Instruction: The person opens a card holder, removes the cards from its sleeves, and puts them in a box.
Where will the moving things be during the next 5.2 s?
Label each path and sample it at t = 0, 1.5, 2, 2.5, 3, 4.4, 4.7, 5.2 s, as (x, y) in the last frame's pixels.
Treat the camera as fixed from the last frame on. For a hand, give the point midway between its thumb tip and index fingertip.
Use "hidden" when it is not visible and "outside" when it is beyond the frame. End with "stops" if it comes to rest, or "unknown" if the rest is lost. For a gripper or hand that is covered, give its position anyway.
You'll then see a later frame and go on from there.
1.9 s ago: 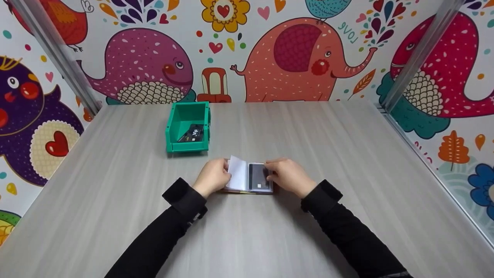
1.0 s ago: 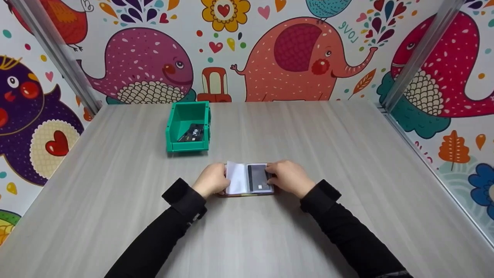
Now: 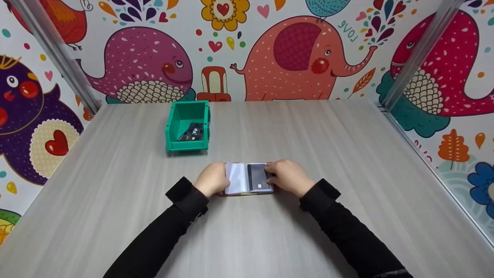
left hand: (223, 185) (243, 176) (244, 179) (246, 181) (248, 179) (246, 179) (243, 178) (240, 179)

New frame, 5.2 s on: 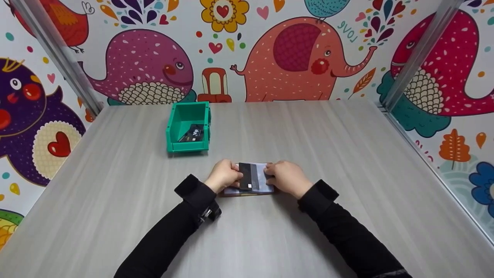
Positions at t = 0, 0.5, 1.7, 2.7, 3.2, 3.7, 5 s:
plain black chip card: (249, 177) (245, 177) (236, 173) (191, 144) (186, 137) (185, 132) (192, 135)
left hand: (240, 180) (237, 179) (226, 175) (180, 148) (176, 141) (174, 136) (184, 138)

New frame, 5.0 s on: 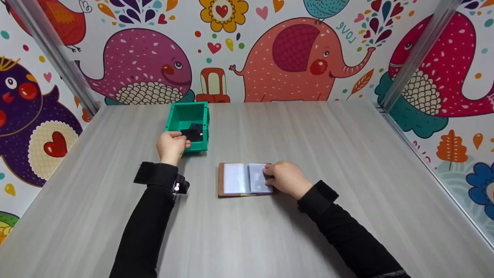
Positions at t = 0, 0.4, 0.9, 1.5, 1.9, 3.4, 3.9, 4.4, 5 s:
left hand: (182, 138) (186, 142) (198, 151) (210, 160) (217, 167) (223, 184) stops

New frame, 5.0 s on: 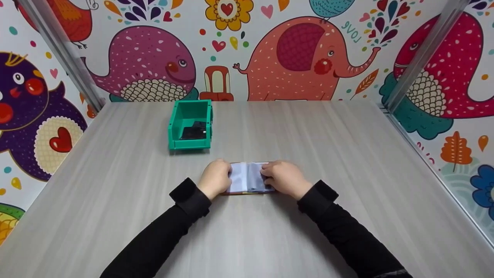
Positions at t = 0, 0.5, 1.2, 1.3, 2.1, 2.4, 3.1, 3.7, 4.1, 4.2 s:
left hand: (225, 182) (225, 182) (238, 184) (240, 186) (248, 187) (248, 185) (248, 186) (244, 183) (239, 179) (238, 178)
right hand: (266, 183) (262, 184) (260, 183) (260, 184) (261, 184) (260, 184) (261, 177) (265, 172) stops

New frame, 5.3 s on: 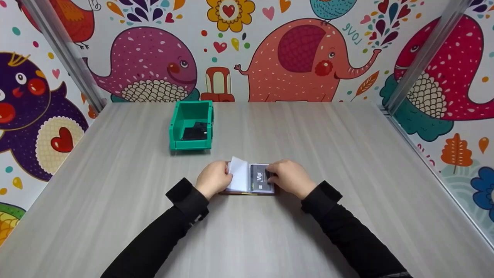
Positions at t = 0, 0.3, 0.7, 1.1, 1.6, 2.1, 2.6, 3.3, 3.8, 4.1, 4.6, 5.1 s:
left hand: (226, 179) (223, 180) (225, 183) (225, 184) (226, 183) (227, 182) (243, 177) (246, 180) (246, 182) (247, 182) (249, 182) (252, 180)

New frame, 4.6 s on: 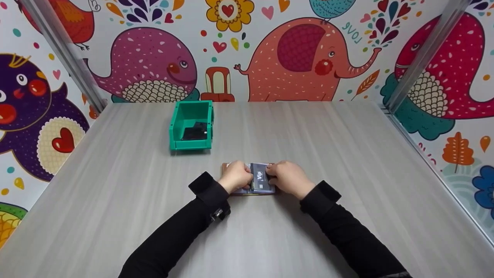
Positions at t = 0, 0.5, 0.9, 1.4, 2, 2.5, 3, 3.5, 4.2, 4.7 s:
black VIP card: (260, 177) (260, 177) (260, 177) (260, 177) (253, 177) (249, 177) (244, 176) (236, 172) (211, 152) (197, 143)
left hand: (248, 181) (252, 180) (251, 180) (251, 180) (245, 179) (241, 180) (235, 179) (227, 174) (201, 155) (187, 146)

